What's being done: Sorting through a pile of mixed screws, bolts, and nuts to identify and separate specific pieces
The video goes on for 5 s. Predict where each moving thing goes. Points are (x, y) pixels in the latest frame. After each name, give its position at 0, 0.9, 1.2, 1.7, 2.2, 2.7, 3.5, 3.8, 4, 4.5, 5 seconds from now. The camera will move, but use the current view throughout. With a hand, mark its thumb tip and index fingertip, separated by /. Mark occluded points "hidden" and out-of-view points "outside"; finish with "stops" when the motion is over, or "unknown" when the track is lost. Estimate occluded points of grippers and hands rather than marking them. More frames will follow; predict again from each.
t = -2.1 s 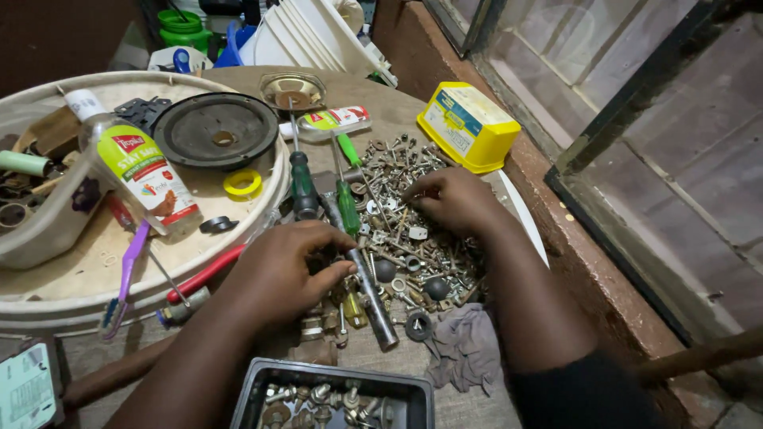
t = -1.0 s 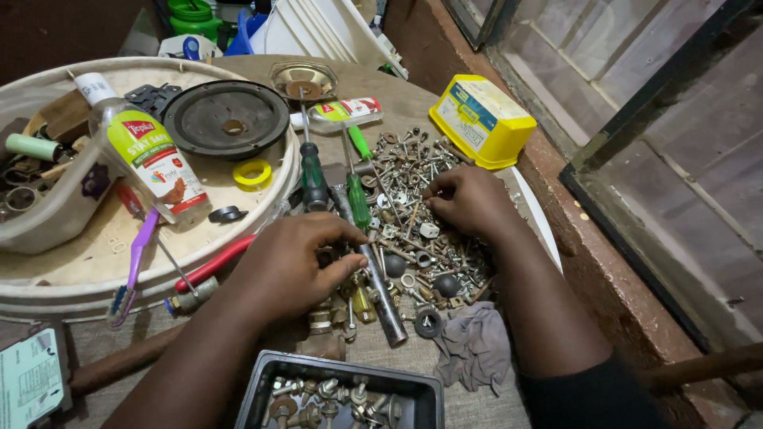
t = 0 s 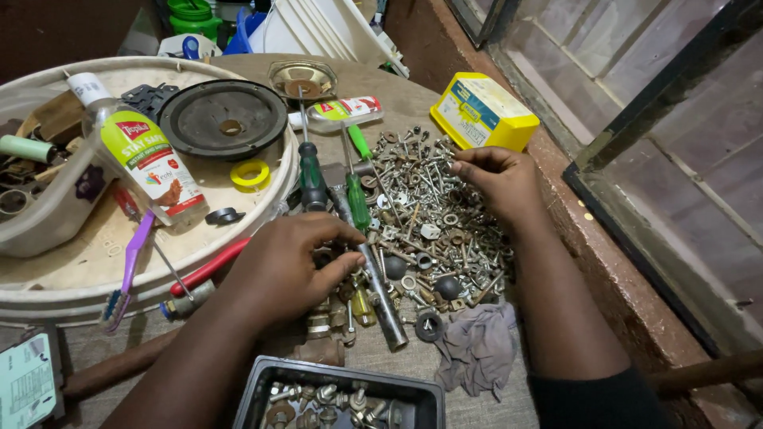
short steel bolt: hidden hidden hidden (363, 240) (369, 222) (370, 227) (363, 225) (368, 231) stops
small dull metal washer: (454, 161) (421, 181) (412, 185) (396, 194) (386, 214) (374, 225) hidden hidden hidden hidden hidden
small steel nut: hidden hidden hidden hidden hidden hidden hidden (421, 303) (420, 300) (381, 222) (384, 221)
left hand: (357, 257)/(364, 243) (320, 229)/(326, 218) (342, 254)/(350, 241) (358, 242)/(365, 235) (362, 224)/(369, 209) (364, 227)/(369, 214) (361, 229)/(364, 213) (366, 234)/(370, 219) (362, 230)/(367, 216) (368, 235)/(372, 219) (368, 233)/(373, 218)
right hand: (453, 167)/(459, 155) (420, 186)/(421, 172) (414, 194)/(410, 180) (401, 202)/(396, 186) (392, 220)/(391, 197) (386, 209)/(377, 219) (420, 268)/(414, 267) (426, 306)/(419, 301) (427, 305)/(423, 299) (392, 226)/(391, 210) (392, 229)/(392, 203)

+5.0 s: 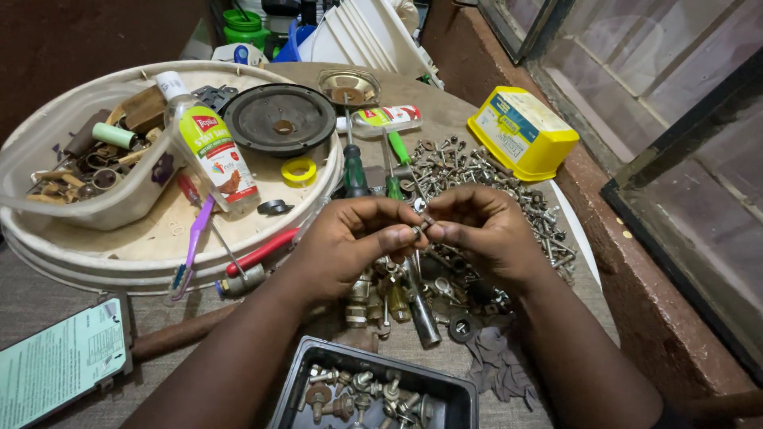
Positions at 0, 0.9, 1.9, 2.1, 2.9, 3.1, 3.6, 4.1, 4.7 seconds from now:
short steel bolt: (417, 230) (417, 229) (419, 238) (418, 237) (419, 249) (416, 242) (417, 234) (415, 217) (412, 216)
small steel nut: (426, 224) (426, 224) (426, 232) (425, 233) (427, 244) (423, 239) (425, 233) (419, 217) (418, 217)
left hand: (414, 233)/(419, 219) (409, 228)/(417, 216) (412, 238)/(419, 223) (410, 237)/(416, 224) (413, 247)/(419, 235) (410, 243)/(417, 229) (403, 237)/(411, 223) (405, 224)/(405, 209) (409, 220)/(405, 208)
right hand: (433, 232)/(434, 208) (434, 232)/(427, 209) (449, 210)/(431, 237) (427, 237)/(425, 227) (434, 224)/(425, 253) (437, 243)/(428, 226) (433, 237)/(427, 226) (430, 213)/(424, 207) (424, 224)/(426, 212)

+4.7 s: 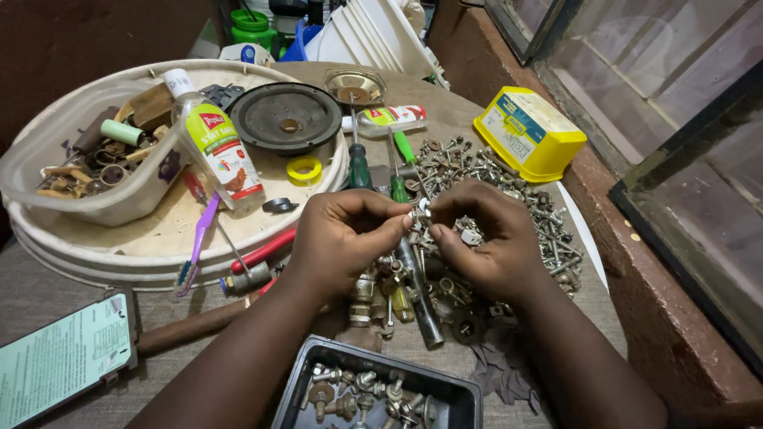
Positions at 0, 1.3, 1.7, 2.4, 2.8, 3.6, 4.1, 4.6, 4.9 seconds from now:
short steel bolt: (416, 216) (418, 225) stops
left hand: (412, 220)/(409, 208) (413, 231)/(410, 219) (413, 233)/(412, 221) (414, 233)/(412, 220) (415, 237)/(417, 226) (413, 235)/(414, 225) (417, 237)/(417, 226) (411, 232)/(411, 224) (415, 238)/(415, 234)
right hand: (428, 223)/(430, 211) (426, 233)/(424, 224) (453, 207)/(440, 247) (438, 208)/(423, 224) (447, 208)/(427, 216) (432, 224)/(427, 217) (434, 231)/(433, 220) (427, 227)/(422, 221) (432, 216)/(421, 241)

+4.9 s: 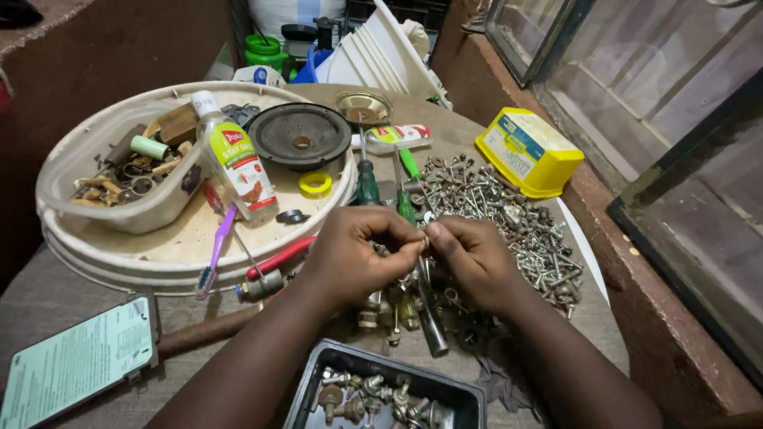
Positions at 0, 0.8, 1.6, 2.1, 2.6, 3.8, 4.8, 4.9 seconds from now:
short steel bolt: (426, 241) (425, 244) (425, 224) (426, 233) (421, 242) hidden hidden hidden
small steel nut: (428, 239) (426, 244) (427, 224) (428, 233) (424, 242) hidden hidden hidden
small silver bolt: hidden hidden hidden hidden hidden (407, 279) (422, 261) (423, 253)
small shiny metal washer: hidden hidden hidden hidden hidden (458, 220) (426, 256) (427, 247)
left hand: (422, 249)/(422, 245) (420, 248)/(417, 244) (417, 228)/(416, 220) (425, 241)/(422, 229) (417, 252)/(417, 242) (406, 277)/(405, 268) (416, 266)/(417, 255) (417, 249)/(423, 239)
right hand: (437, 229)/(427, 253) (435, 238)/(422, 234) (437, 222)/(432, 209) (433, 233)/(429, 226) (432, 239)/(421, 244) (456, 229)/(453, 213) (426, 269)/(421, 253) (427, 258)/(422, 240)

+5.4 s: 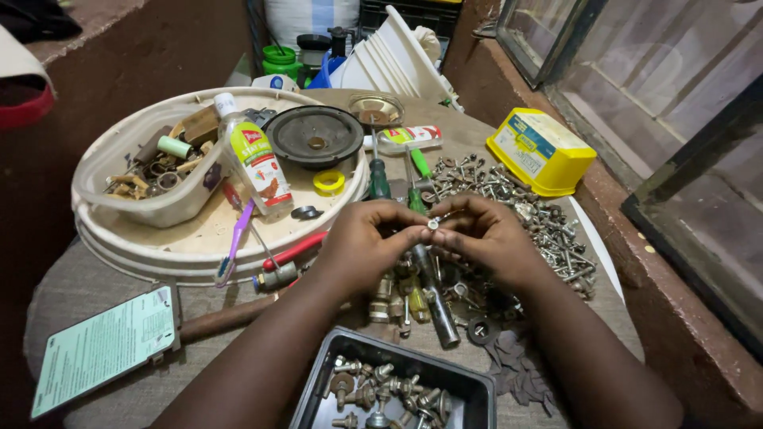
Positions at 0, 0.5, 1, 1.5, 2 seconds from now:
small shiny metal washer: (434, 224) (457, 207) (431, 235) (433, 237) (441, 232)
left hand: (425, 230)/(428, 218) (422, 235)/(423, 230) (422, 240)/(422, 237) (422, 244)/(422, 235) (432, 243)/(435, 233)
right hand: (439, 237)/(434, 212) (464, 208)/(453, 199) (431, 242)/(425, 225) (434, 242)/(426, 232) (446, 232)/(436, 224)

